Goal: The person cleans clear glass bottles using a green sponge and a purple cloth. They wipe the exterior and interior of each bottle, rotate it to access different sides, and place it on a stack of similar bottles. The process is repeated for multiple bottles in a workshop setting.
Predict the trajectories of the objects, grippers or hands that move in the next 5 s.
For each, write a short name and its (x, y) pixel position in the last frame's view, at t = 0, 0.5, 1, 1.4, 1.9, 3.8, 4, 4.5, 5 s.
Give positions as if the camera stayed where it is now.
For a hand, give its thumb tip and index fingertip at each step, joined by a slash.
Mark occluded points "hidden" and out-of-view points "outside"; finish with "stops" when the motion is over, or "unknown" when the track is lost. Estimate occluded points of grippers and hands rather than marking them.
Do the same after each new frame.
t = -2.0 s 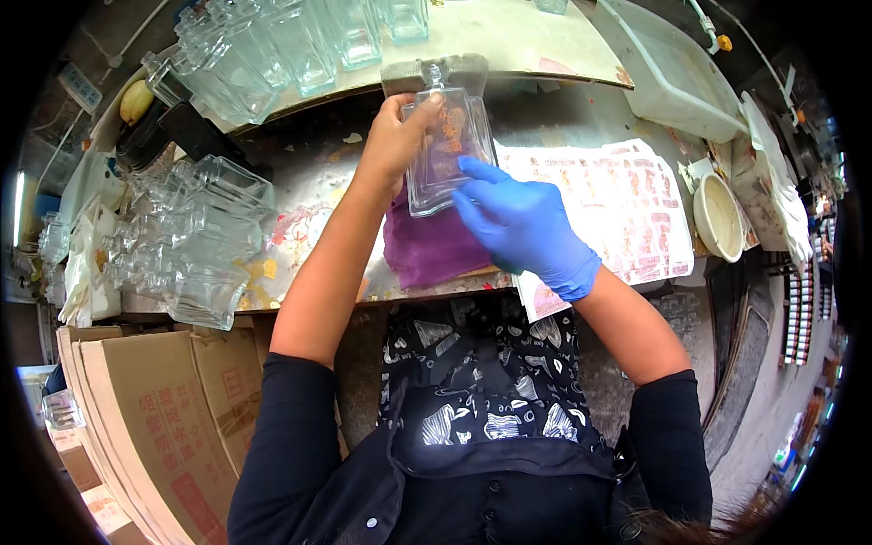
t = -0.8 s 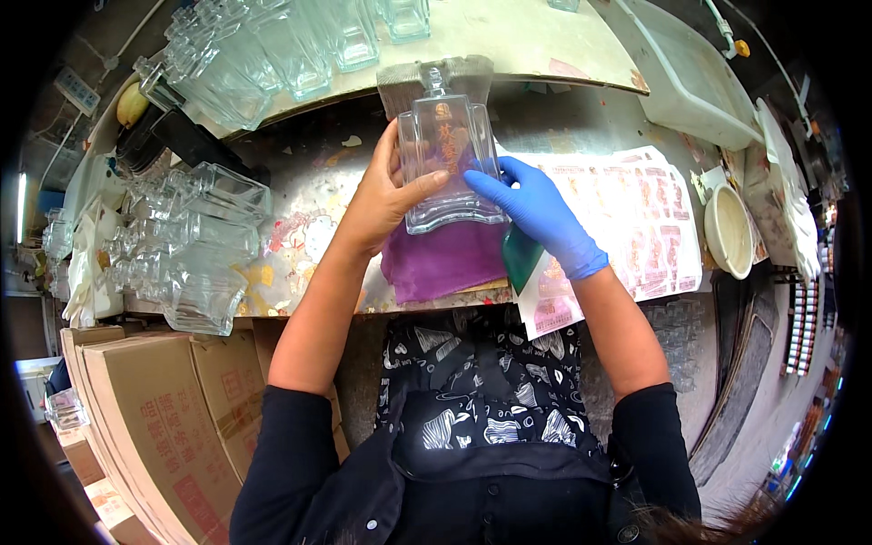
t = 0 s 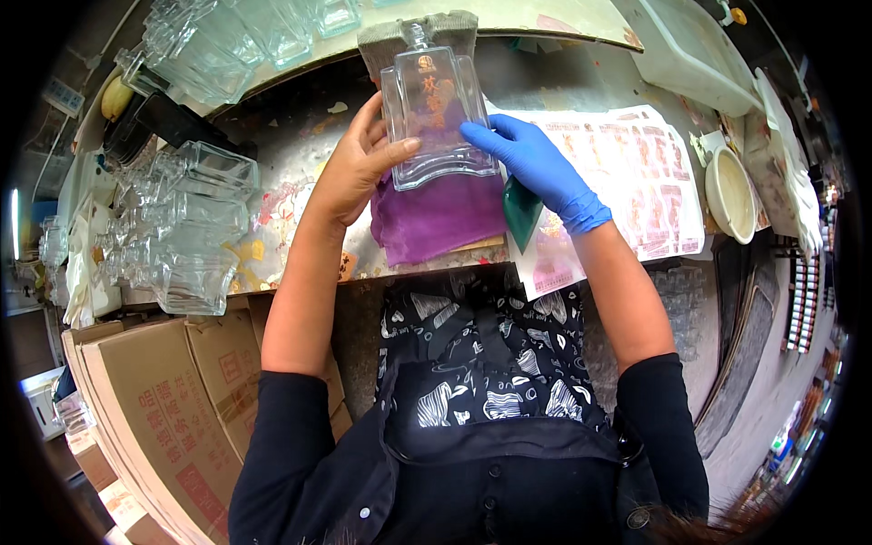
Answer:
clear glass bottle: (435, 114) (434, 114) (432, 105) (433, 104) (437, 107) (477, 123) (691, 296) (642, 400) (648, 367)
green squeegee card: (520, 211) (520, 211) (550, 175) (552, 171) (558, 151) hidden (730, 342) (622, 401) (629, 364)
left hand: (421, 142)/(391, 95) (418, 148)/(389, 96) (401, 122)/(395, 89) (414, 126)/(399, 86) (384, 101)/(404, 88) (477, 85)/(464, 47) (666, 301)/(693, 203) (658, 240)/(657, 194) (572, 177)/(549, 130)
right hand: (464, 129)/(474, 142) (464, 132)/(473, 138) (557, 103)/(500, 132) (586, 120)/(526, 140) (574, 144)/(555, 131) outside (726, 290)/(722, 251) (645, 383)/(645, 384) (648, 360)/(648, 363)

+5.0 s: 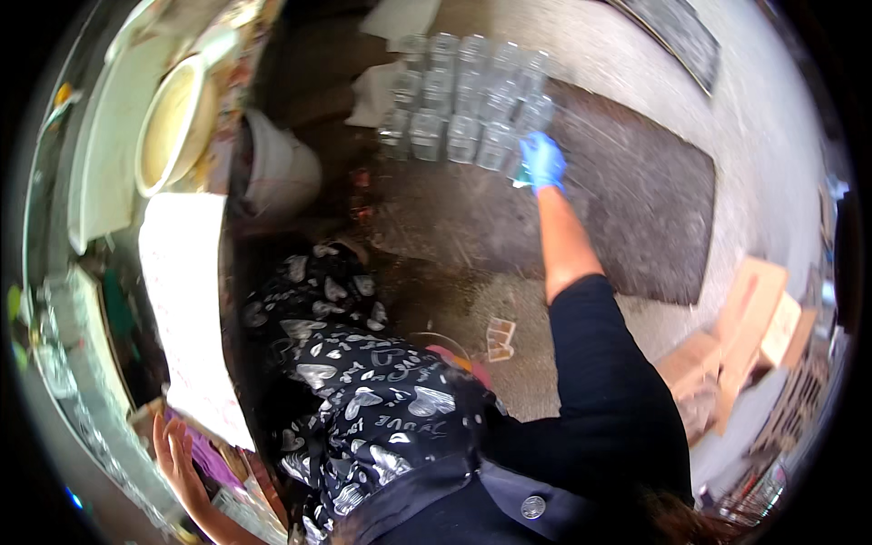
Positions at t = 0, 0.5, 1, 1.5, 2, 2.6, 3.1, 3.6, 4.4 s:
clear glass bottle: hidden (60, 320) (75, 285) (76, 304) (118, 435) (175, 436) (175, 430) (174, 432) (176, 425)
green squeegee card: (522, 174) (547, 179) (454, 227) (284, 266) (267, 275) (146, 460) (148, 478) (147, 446) (181, 413)
gold lettering decal: hidden hidden (212, 243) (212, 243) (203, 245) (157, 472) (169, 489) (165, 470) (162, 432)
left hand: (166, 433)/(156, 411) (112, 407)/(109, 405) (72, 274)/(74, 316) (62, 301)/(72, 313) (110, 447)/(109, 423) (157, 450)/(161, 427) (157, 448)/(162, 425) (163, 451)/(167, 429) (178, 451)/(167, 431)
right hand: (526, 144)/(535, 140) (547, 140)/(558, 141) (426, 169)/(418, 173) (233, 223)/(255, 202) (222, 230)/(226, 223) (151, 466)/(150, 456) (164, 484)/(162, 472) (168, 470)/(163, 456) (157, 436)/(160, 402)

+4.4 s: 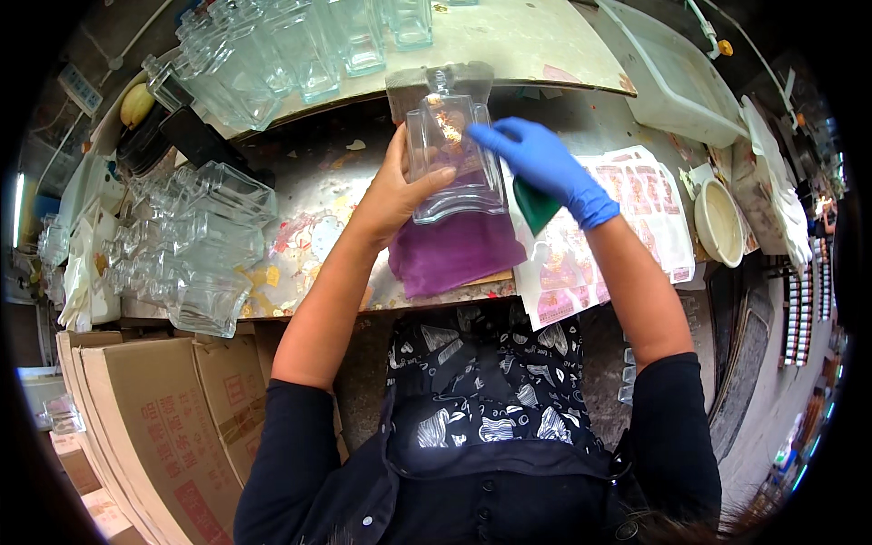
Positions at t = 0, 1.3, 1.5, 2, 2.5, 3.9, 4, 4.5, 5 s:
green squeegee card: (534, 204) (529, 240) (529, 240) (530, 238) (526, 247) (501, 145) (498, 132) (454, 133) (460, 185)
gold lettering decal: (448, 129) (452, 143) (453, 144) (452, 143) (452, 143) (452, 144) (451, 142) (452, 158) (449, 143)
left hand: (454, 174)/(417, 125) (437, 176)/(412, 136) (434, 178)/(411, 137) (416, 163)/(410, 141) (433, 181)/(416, 142) (437, 183)/(417, 142) (437, 184)/(417, 142) (440, 184)/(418, 144) (360, 136)/(386, 136)
right hand: (472, 134)/(489, 136) (476, 172)/(486, 184) (477, 172)/(485, 186) (495, 156)/(484, 183) (480, 174)/(486, 188) (516, 148)/(511, 118) (512, 134)/(507, 106) (463, 125)/(454, 109) (469, 194)/(454, 179)

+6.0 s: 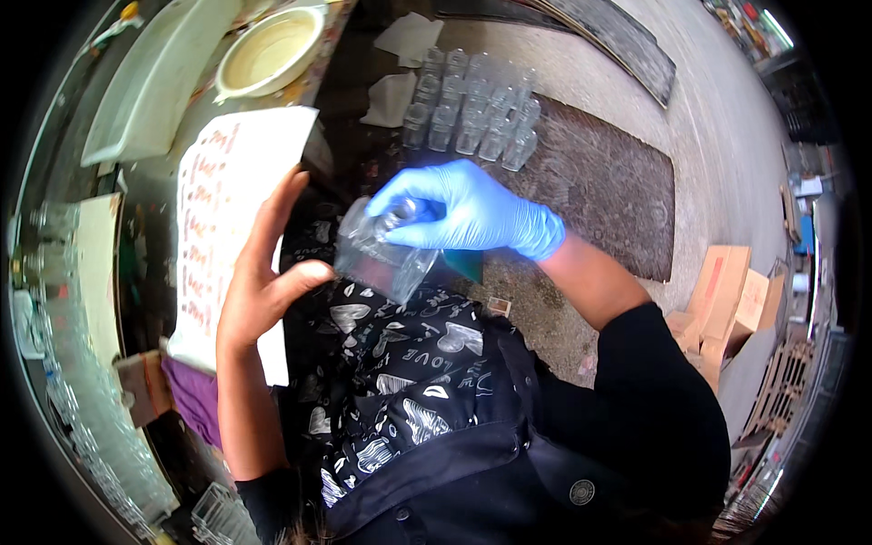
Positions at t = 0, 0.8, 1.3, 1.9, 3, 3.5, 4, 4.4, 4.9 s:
clear glass bottle: (388, 248) (430, 168) hidden hidden hidden hidden hidden hidden hidden
clear glass bottle: hidden (47, 209) (50, 215) (60, 192) (128, 451) (158, 418) (159, 406) (163, 414) (166, 410)
green squeegee card: (465, 263) hidden hidden hidden (203, 428) (297, 247) (359, 218) (188, 332) (202, 366)
gold lettering decal: hidden hidden hidden hidden hidden hidden (284, 214) (136, 341) (154, 401)
left hand: (325, 280)/(289, 179) (84, 306)/(78, 309) (63, 200)/(48, 243) (33, 218)/(46, 211) (112, 453)/(122, 418) (152, 420)/(157, 404) (156, 414)/(166, 392) (154, 413)/(160, 395) (148, 400)/(149, 396)
right hand: (394, 240)/(376, 215) (430, 157)/(439, 148) (456, 172)/(459, 165) (447, 176)/(445, 166) (158, 425)/(118, 397) (243, 232)/(219, 221) (303, 198)/(290, 198) (137, 334)/(142, 336) (174, 405)/(163, 416)

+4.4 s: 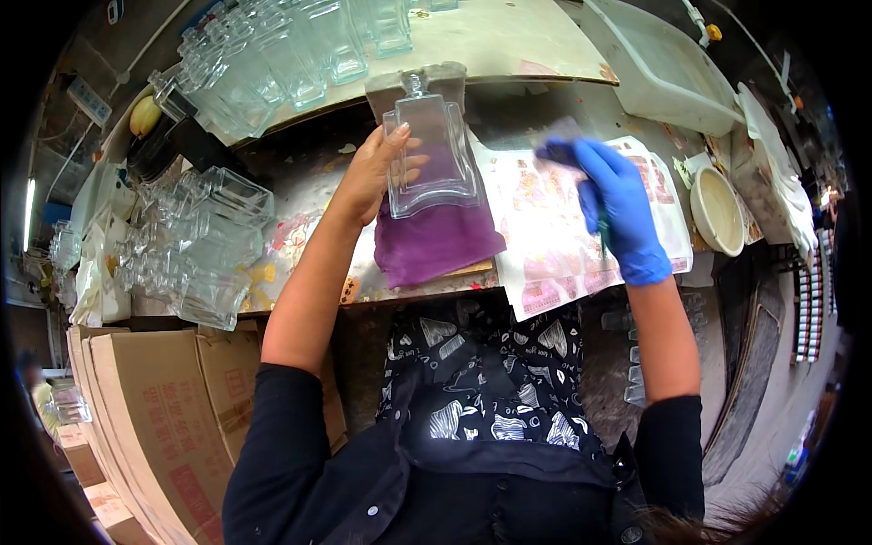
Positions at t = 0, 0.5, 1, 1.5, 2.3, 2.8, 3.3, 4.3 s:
green squeegee card: (602, 232) (550, 235) (500, 238) (509, 238) (502, 250) (516, 239) (498, 247) (542, 138)
gold lettering decal: (556, 140) (427, 131) (428, 138) (429, 141) (429, 143) (431, 141) (428, 141) (435, 143)
left hand: (402, 127)/(410, 128) (421, 119)/(396, 110) (407, 120)/(401, 120) (415, 177)/(398, 141) (416, 167)/(401, 142) (409, 174)/(397, 144) (413, 179)/(398, 143) (416, 182)/(405, 146)
right hand: (579, 153)/(557, 148) (453, 173)/(431, 154) (472, 172)/(476, 152) (453, 166)/(472, 184) (457, 176)/(476, 190) (490, 150)/(473, 180) (451, 167)/(472, 180) (550, 139)/(537, 138)

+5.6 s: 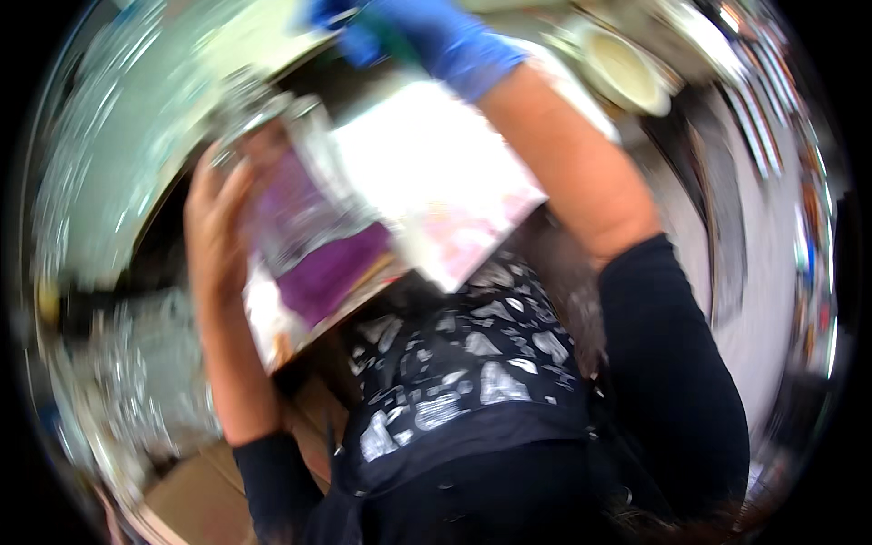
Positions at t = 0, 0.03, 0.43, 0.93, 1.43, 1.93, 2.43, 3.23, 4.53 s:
clear glass bottle: (290, 177) (299, 177) (608, 264) (584, 245) (578, 245) hidden hidden hidden hidden
clear glass bottle: hidden hidden hidden hidden hidden hidden outside (246, 125) (266, 177)
green squeegee card: (392, 38) (380, 65) (636, 312) (580, 266) (578, 263) hidden hidden hidden (501, 184)
gold lettering decal: hidden hidden hidden hidden hidden hidden (516, 149) (597, 144) (397, 124)
left hand: (244, 163)/(246, 134) (263, 169)/(259, 126) (618, 215)/(614, 128) (364, 144)/(344, 111) (305, 72)/(287, 63) outside outside (173, 89)/(207, 76) (199, 178)/(220, 164)
right hand: (299, 7)/(289, 25) (307, 24)/(298, 34) (624, 264)/(629, 248) (590, 232)/(595, 235) (590, 235)/(600, 236) (616, 236)/(616, 231) (595, 128)/(579, 100) (598, 168)/(594, 153) (421, 102)/(388, 122)

